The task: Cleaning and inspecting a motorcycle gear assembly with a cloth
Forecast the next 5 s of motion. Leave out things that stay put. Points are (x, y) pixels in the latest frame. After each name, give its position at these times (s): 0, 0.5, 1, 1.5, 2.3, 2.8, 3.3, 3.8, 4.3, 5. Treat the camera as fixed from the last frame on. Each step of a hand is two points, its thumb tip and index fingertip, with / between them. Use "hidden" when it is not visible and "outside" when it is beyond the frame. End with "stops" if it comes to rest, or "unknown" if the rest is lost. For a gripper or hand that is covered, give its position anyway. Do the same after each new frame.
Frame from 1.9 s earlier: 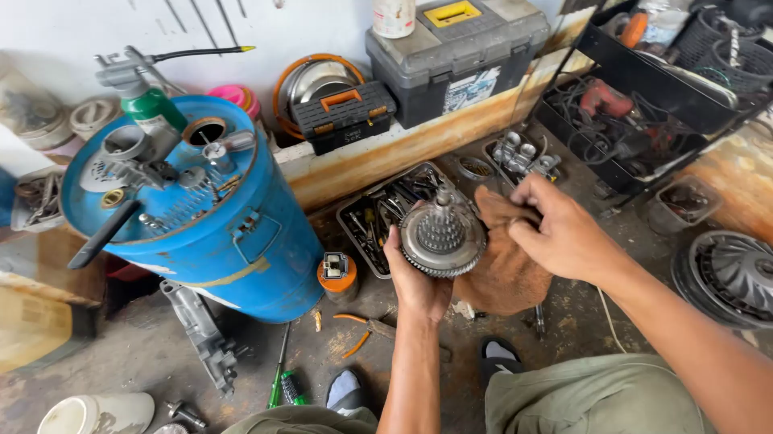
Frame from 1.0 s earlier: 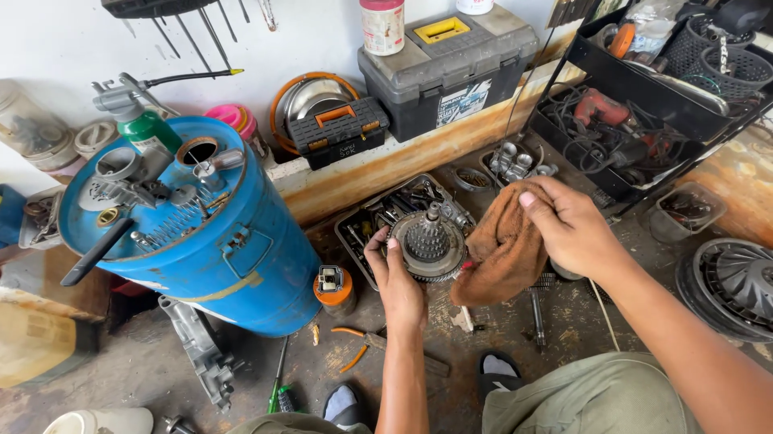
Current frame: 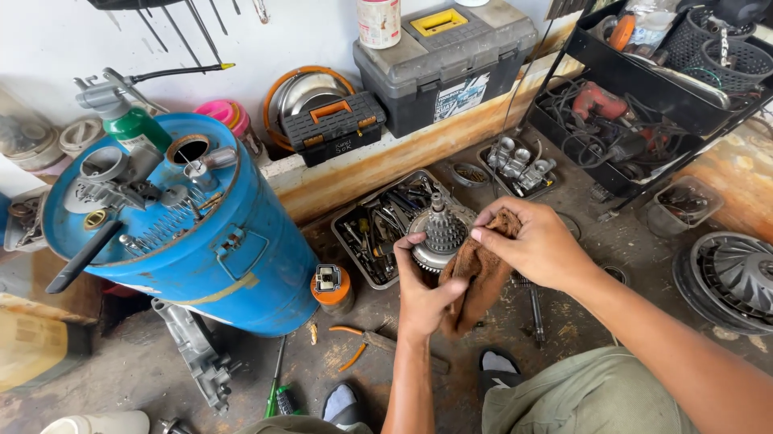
brown cloth rag: (481, 277) (486, 299) (492, 294) (494, 295) (491, 279) (487, 284) (480, 274) (482, 286) (479, 279) (481, 287)
left hand: (469, 294)/(426, 238) (438, 257)/(423, 236) (446, 261)/(424, 240) (442, 265)/(419, 247) (423, 253)/(395, 215) (423, 244)/(400, 213) (422, 243)/(409, 214) (469, 278)/(403, 214) (441, 254)/(402, 211) (434, 251)/(407, 217)
right hand: (486, 240)/(482, 231) (477, 268)/(471, 243) (479, 261)/(469, 258) (477, 260)/(470, 256) (489, 252)/(492, 242) (491, 241)/(496, 235) (488, 234)/(492, 230) (488, 232)/(493, 228) (486, 233)/(494, 231) (478, 248)/(482, 242)

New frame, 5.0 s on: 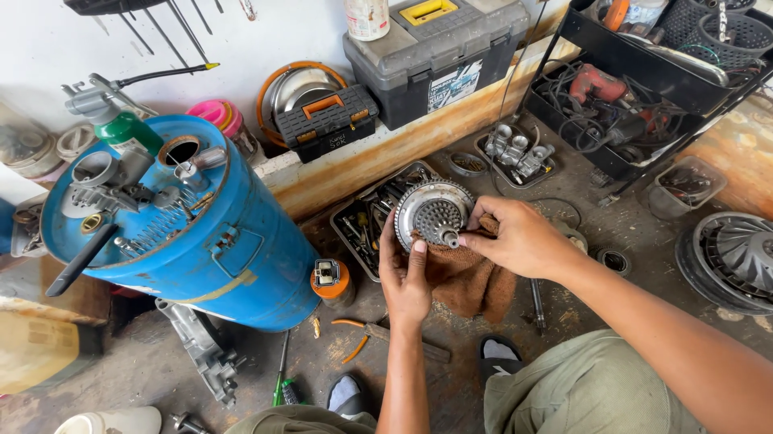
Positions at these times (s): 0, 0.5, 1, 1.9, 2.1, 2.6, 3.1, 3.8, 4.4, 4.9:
left hand: (424, 243)/(397, 210) (413, 240)/(394, 212) (427, 243)/(391, 207) (437, 255)/(395, 209) (435, 249)/(399, 215) (455, 249)/(403, 211) (461, 250)/(396, 209) (447, 253)/(391, 211) (446, 256)/(400, 204) (462, 259)/(400, 204)
right hand: (469, 238)/(474, 232) (468, 241)/(471, 237) (476, 229)/(483, 224) (475, 226)/(464, 206) (474, 220)/(480, 220) (476, 216)/(487, 218) (477, 207)/(483, 209) (476, 230)/(485, 230) (478, 233)/(486, 235) (480, 223)/(490, 229)

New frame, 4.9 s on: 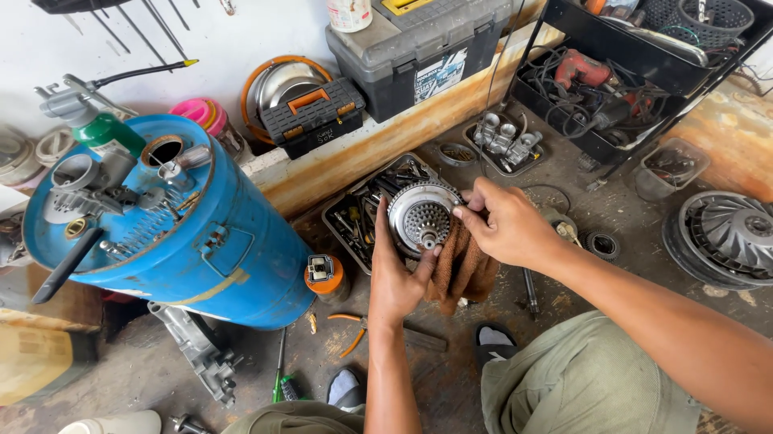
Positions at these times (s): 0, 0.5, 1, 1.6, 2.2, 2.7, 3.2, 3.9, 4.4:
left hand: (447, 251)/(382, 197) (442, 245)/(379, 219) (435, 237)/(389, 216) (419, 247)/(373, 201) (435, 255)/(398, 201) (416, 238)/(398, 216) (416, 235)/(398, 211) (409, 235)/(386, 209) (434, 244)/(381, 204)
right hand: (463, 214)/(474, 220) (458, 205)/(474, 206) (459, 207)/(478, 212) (464, 229)/(465, 210) (460, 241)/(451, 196) (457, 230)/(467, 194) (464, 224)/(475, 228) (458, 221)/(469, 223) (460, 210)/(471, 214)

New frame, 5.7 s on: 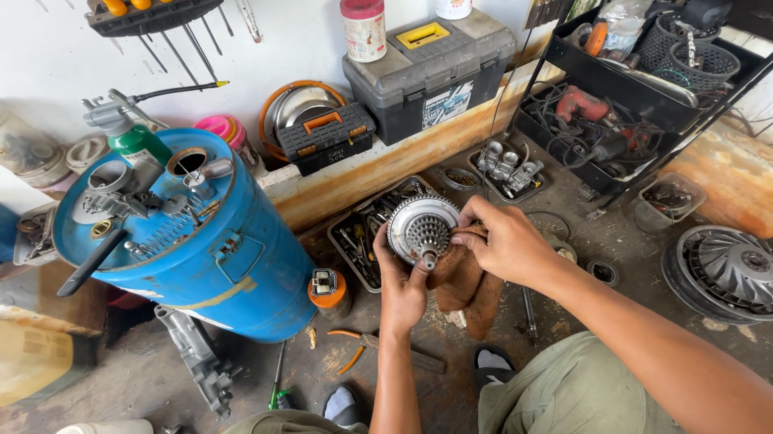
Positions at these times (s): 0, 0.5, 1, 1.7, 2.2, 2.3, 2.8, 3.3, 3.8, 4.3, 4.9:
metal gear assembly with shaft: (425, 231) (422, 233) (428, 238) (427, 236) (425, 238) (430, 238) (430, 244) (415, 245) (439, 239) (466, 228) (464, 232)
brown cloth rag: (469, 285) (464, 285) (469, 288) (468, 287) (469, 299) (470, 296) (470, 295) (503, 261) (465, 299) (488, 277) (482, 290)
left hand: (430, 255)/(390, 222) (441, 257)/(384, 216) (447, 260)/(393, 221) (457, 259)/(392, 220) (463, 261)/(392, 224) (465, 263)/(394, 225) (466, 268)/(396, 227) (433, 268)/(380, 229) (436, 277)/(403, 224) (439, 259)/(423, 223) (427, 244)/(433, 234)
right hand: (461, 238)/(460, 222) (464, 233)/(464, 224) (461, 234)/(463, 227) (457, 229)/(468, 223) (452, 226)/(466, 219) (457, 224)/(469, 220) (459, 218)/(471, 214) (506, 194)/(493, 187) (469, 219)/(460, 232) (490, 193)/(475, 203) (488, 199)/(487, 226)

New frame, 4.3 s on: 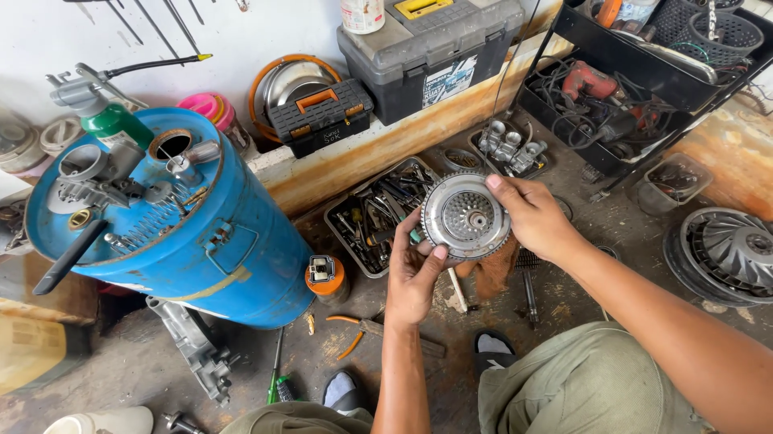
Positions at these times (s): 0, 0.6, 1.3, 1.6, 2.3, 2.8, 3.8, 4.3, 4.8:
metal gear assembly with shaft: (467, 216) (465, 220) (465, 224) (455, 240) (467, 270) (461, 259) (468, 237) (463, 241) (424, 248)
brown cloth rag: (490, 268) (484, 282) (497, 270) (485, 290) (463, 232) (493, 245) (491, 279) (496, 279) (516, 276)
left hand: (439, 249)/(421, 211) (425, 232)/(432, 221) (425, 233)/(433, 221) (422, 234)/(437, 221) (432, 247)/(446, 239) (427, 250)/(444, 237) (413, 236)/(435, 196) (459, 243)/(429, 209) (386, 227)/(419, 221)
right hand: (494, 179)/(477, 188) (492, 186)/(490, 215) (492, 189)/(495, 221) (477, 201)/(474, 229) (458, 250)/(444, 216) (471, 192)/(462, 193) (475, 208)/(482, 198) (469, 211)/(473, 211) (488, 236)/(463, 223)

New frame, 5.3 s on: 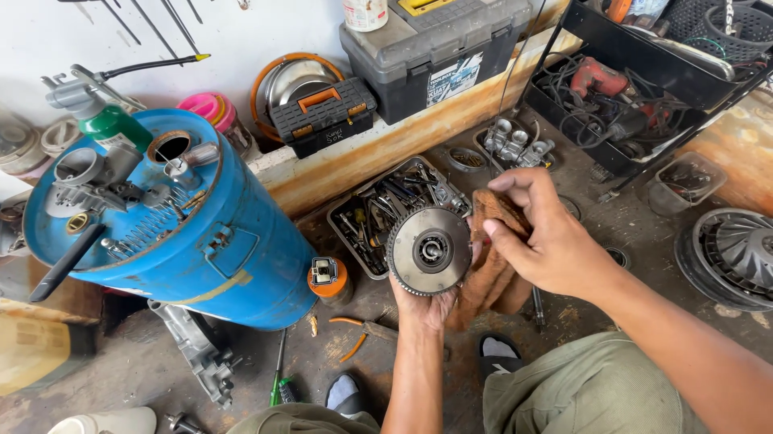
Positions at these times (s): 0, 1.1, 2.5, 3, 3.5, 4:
metal gear assembly with shaft: (429, 251) (417, 250) (428, 262) (428, 257) (414, 252) (414, 255)
brown cloth rag: (493, 268) (459, 299) (494, 247) (483, 299) (483, 300) (474, 275)
left hand: (393, 228)/(411, 218) (356, 249)/(381, 238) (384, 241)/(411, 232) (384, 242)/(415, 231) (374, 235)/(410, 224) (358, 229)/(416, 221)
right hand: (496, 231)/(499, 189) (448, 261)/(440, 249) (501, 214)/(482, 206) (481, 245)/(461, 237) (480, 251)/(455, 243) (466, 224)/(444, 198)

